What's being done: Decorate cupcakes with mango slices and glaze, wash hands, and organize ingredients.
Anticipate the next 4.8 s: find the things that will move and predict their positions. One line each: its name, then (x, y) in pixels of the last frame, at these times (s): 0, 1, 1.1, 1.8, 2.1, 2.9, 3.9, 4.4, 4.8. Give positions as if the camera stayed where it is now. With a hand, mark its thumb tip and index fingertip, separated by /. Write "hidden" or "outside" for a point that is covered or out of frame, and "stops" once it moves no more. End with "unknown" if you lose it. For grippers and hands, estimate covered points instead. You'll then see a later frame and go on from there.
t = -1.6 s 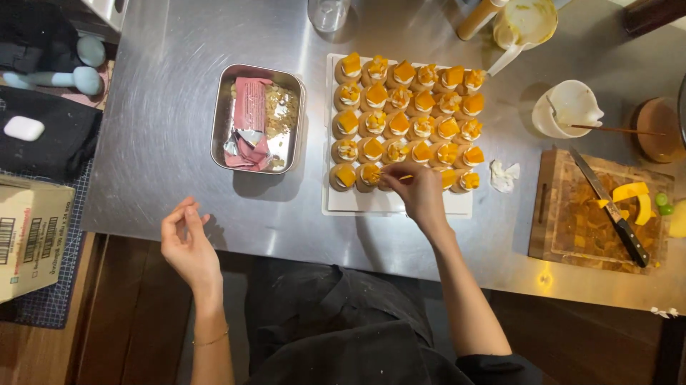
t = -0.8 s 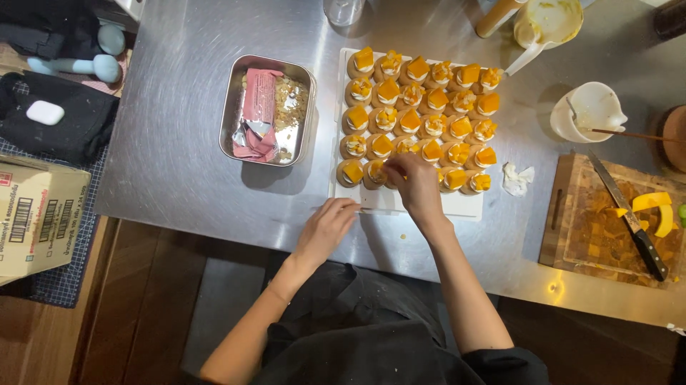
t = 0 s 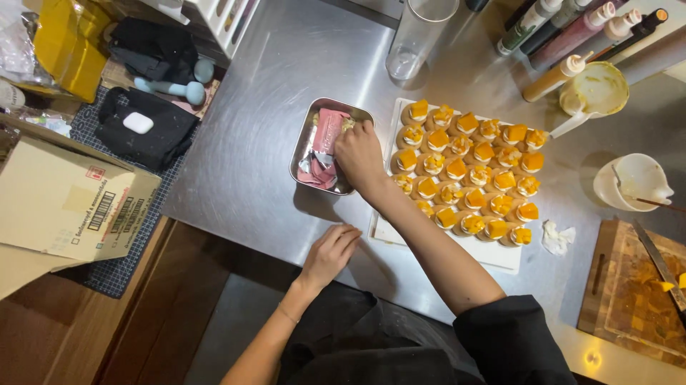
left hand: (355, 244)/(358, 234) (315, 227)/(314, 219) (318, 228)/(317, 221) (319, 236)/(317, 229) (302, 232)/(290, 221) (262, 218)/(254, 205) (309, 249)/(301, 239) (306, 263)/(296, 254) (288, 241)/(281, 233)
right hand: (345, 147)/(347, 146) (529, 206)/(532, 199) (523, 206)/(523, 198) (522, 196)/(522, 188) (419, 168)/(418, 159) (360, 136)/(356, 124) (545, 234)/(547, 227) (559, 218)/(561, 212) (367, 155)/(363, 149)

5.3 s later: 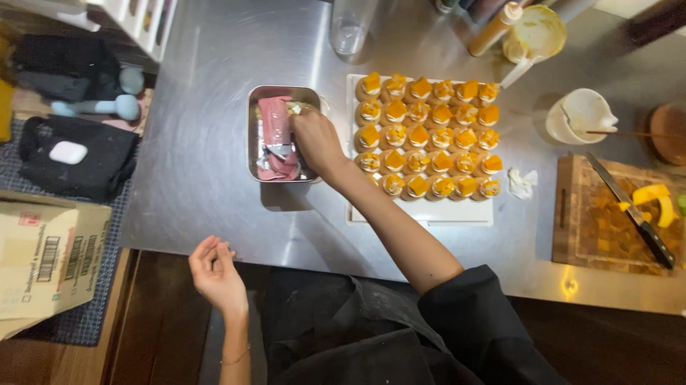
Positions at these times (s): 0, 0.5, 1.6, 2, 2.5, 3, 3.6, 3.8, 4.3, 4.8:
metal tin with pink packet and crumbs: (284, 134) (284, 134) (284, 134) (284, 134) (284, 134) (284, 134) (218, 125) (163, 172) (178, 206) (187, 212)
translucent plastic lid: (326, 144) (326, 144) (326, 144) (326, 144) (326, 144) (326, 144) (282, 137) (271, 133) (162, 199) (174, 208)
crumpled white tissue: (522, 183) (522, 183) (522, 183) (501, 184) (483, 187) (507, 212) (504, 221) stops
left hand: (223, 246)/(213, 239) (237, 246)/(227, 238) (452, 279)/(445, 251) (402, 273)/(398, 256) (405, 262)/(409, 253) (369, 217)/(372, 207) (181, 134)/(183, 143) (137, 188)/(138, 193) (130, 230)/(143, 229) (164, 186)/(152, 187)
right hand: (297, 132)/(297, 131) (452, 184)/(452, 178) (521, 213)/(523, 204) (502, 188)/(504, 179) (484, 193)/(486, 190) (507, 208)/(510, 208) (303, 159)/(320, 163) (307, 153)/(320, 165) (214, 237)/(202, 227) (220, 211)/(234, 184)

